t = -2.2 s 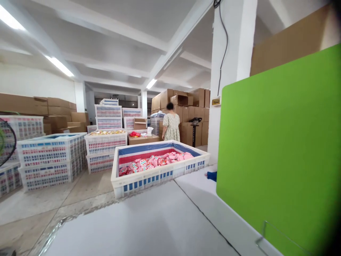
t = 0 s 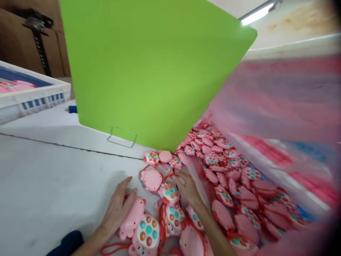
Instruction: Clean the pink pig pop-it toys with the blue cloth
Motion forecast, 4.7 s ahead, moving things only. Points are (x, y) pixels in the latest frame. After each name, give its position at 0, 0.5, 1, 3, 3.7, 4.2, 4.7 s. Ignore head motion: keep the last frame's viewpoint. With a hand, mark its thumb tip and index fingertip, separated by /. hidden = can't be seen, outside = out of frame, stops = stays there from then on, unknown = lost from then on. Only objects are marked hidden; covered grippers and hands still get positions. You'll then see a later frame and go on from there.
blue cloth: (67, 245) (67, 245) (67, 245) hidden hidden hidden outside

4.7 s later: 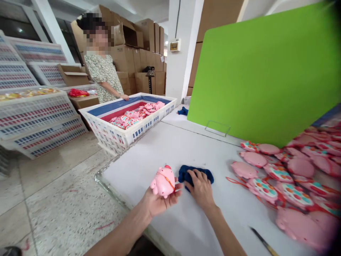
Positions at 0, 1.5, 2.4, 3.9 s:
blue cloth: (195, 175) (197, 202) stops
pink pig pop-it toy: (164, 182) (196, 192) hidden hidden
pink pig pop-it toy: (244, 170) (244, 170) (244, 170) (211, 183)
left hand: (166, 180)/(175, 181) (194, 187)/(190, 183) unknown
right hand: (190, 177)/(190, 170) (203, 193)/(202, 185) (213, 186)/(207, 184) (221, 180)/(217, 175)

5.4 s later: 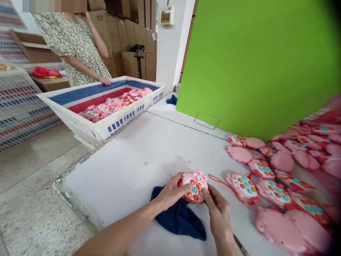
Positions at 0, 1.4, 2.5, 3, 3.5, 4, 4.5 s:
pink pig pop-it toy: (193, 186) (193, 169) hidden hidden hidden hidden hidden
pink pig pop-it toy: (242, 186) hidden (237, 175) (193, 183) (192, 184) stops
left hand: (195, 187)/(194, 179) (186, 174)/(184, 178) (194, 187)/(193, 186) (184, 174)/(190, 176) (196, 195)/(189, 177) (193, 185)/(189, 177) (184, 172)/(190, 178)
right hand: (203, 187)/(200, 181) (177, 151)/(178, 148) (221, 174)/(233, 165) (203, 184)/(203, 175) (202, 187)/(200, 180) (202, 187)/(199, 180) (199, 188)/(199, 179)

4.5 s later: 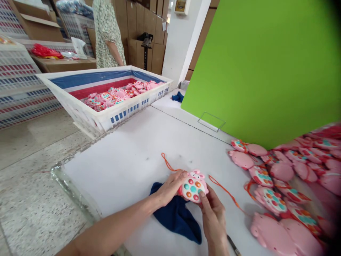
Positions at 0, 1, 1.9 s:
left hand: (188, 173)/(193, 179) (197, 198)/(195, 181) (196, 187)/(195, 185)
right hand: (201, 190)/(201, 180) (200, 190)/(197, 187) unknown

